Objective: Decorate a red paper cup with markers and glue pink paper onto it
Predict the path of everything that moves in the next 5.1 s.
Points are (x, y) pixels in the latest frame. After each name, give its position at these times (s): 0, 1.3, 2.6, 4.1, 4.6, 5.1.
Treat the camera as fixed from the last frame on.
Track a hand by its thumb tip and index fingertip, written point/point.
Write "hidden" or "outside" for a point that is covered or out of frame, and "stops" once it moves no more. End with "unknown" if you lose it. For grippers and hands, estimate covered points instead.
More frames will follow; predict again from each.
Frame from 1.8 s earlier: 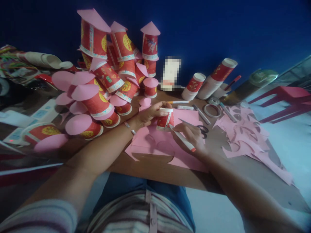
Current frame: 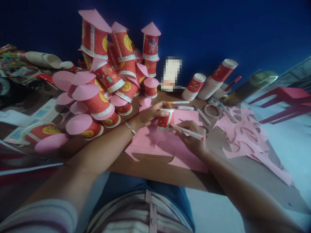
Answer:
white marker with red ends: (189, 133) hidden (201, 122) (199, 118) (194, 117) (186, 114)
left hand: (170, 115)/(170, 108) (168, 111)/(167, 105) (164, 113)/(167, 116) (170, 114)/(171, 113) (172, 112)/(171, 112) (169, 113)/(169, 113)
right hand: (174, 127)/(177, 129) (179, 126)/(177, 127) (186, 114)/(185, 113) (184, 114)/(182, 114) (182, 114)/(181, 113) (178, 116)/(177, 115)

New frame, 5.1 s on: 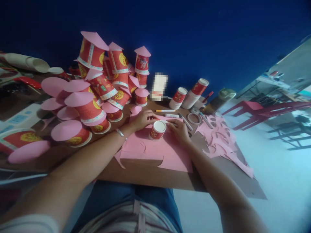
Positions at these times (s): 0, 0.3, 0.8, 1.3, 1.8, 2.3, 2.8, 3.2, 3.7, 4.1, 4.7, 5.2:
white marker with red ends: (170, 120) (170, 116) (171, 116) (181, 118) stops
small pink paper cone: (136, 110) (136, 110) (136, 110) (136, 110) (139, 110) (143, 109) (160, 113) (156, 113) (157, 114) (157, 114) (155, 113) (142, 115)
left hand: (158, 120)/(158, 120) (155, 118)/(157, 114) (154, 121)/(158, 121) (153, 120)/(157, 121) (140, 114)/(142, 109) (140, 111)/(143, 107) (162, 117)/(161, 108) (157, 109)/(154, 106) (155, 110)/(153, 107) (154, 110)/(152, 108) (151, 108)/(148, 106) (137, 109)/(140, 107)
right hand: (166, 122)/(166, 122) (174, 120)/(171, 119) (177, 120)/(176, 120) (171, 122)/(170, 121) (170, 123)/(169, 125) (172, 123)/(170, 124) (167, 118)/(165, 116) (159, 114)/(161, 117) (158, 114)/(159, 117) (159, 114)/(158, 118) (161, 113)/(160, 118) (156, 119)/(156, 120)

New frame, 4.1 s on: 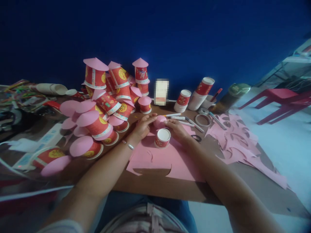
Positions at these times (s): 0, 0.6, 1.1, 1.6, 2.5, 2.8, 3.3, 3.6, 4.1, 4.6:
small pink paper cone: (160, 122) (158, 121) (146, 123) (145, 122) hidden hidden hidden hidden (136, 127) (136, 127)
white glue tube: (178, 118) (178, 118) (178, 118) (178, 118) (178, 118) (178, 117) (177, 117) (168, 116) (165, 123) (172, 120)
left hand: (157, 117)/(155, 115) (154, 116)/(152, 113) (142, 117)/(144, 115) (140, 116)/(144, 115) (149, 117)/(154, 116) (151, 118)/(155, 118) (155, 121)/(157, 121) (161, 124)/(161, 115) (161, 121)/(159, 121) (159, 126)/(160, 124)
right hand: (162, 121)/(163, 125) (164, 120)/(165, 125) (161, 125)/(161, 126) (161, 126)/(161, 127) (161, 125)/(161, 126) (168, 118)/(168, 120) (181, 118)/(177, 117) (171, 120)/(168, 117) (167, 123)/(165, 124) (172, 119)/(171, 121)

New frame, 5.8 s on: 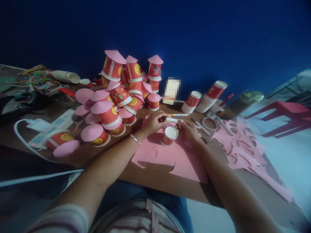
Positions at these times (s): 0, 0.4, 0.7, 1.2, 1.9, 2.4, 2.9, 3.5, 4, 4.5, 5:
white glue tube: (172, 120) (180, 118) (186, 119) (187, 117) (190, 123) (188, 126) stops
left hand: (170, 121)/(170, 119) (167, 116)/(169, 113) (172, 120)/(175, 117) (174, 145)/(175, 129) (172, 139)/(170, 127) (172, 140)/(170, 126) (172, 140)/(170, 127) (171, 143)/(170, 125) (173, 140)/(170, 127) stops
right hand: (179, 119)/(177, 126) (187, 115)/(185, 119) (184, 117)/(185, 117) (184, 115)/(185, 116) (185, 123)/(186, 125) (182, 126)/(184, 127) stops

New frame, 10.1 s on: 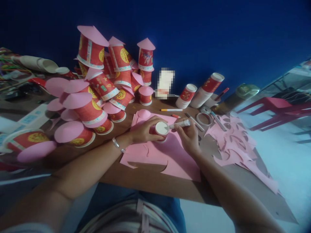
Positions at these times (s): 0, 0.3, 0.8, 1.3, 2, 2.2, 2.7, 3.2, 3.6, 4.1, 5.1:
left hand: (164, 139)/(167, 124) (165, 142)/(164, 121) (165, 139)/(166, 124) (165, 139)/(165, 125) (165, 140)/(165, 124) (165, 139)/(164, 124) (164, 136)/(162, 121) (165, 134)/(160, 118) (165, 135)/(160, 119) (165, 134)/(161, 119) (160, 135)/(164, 118)

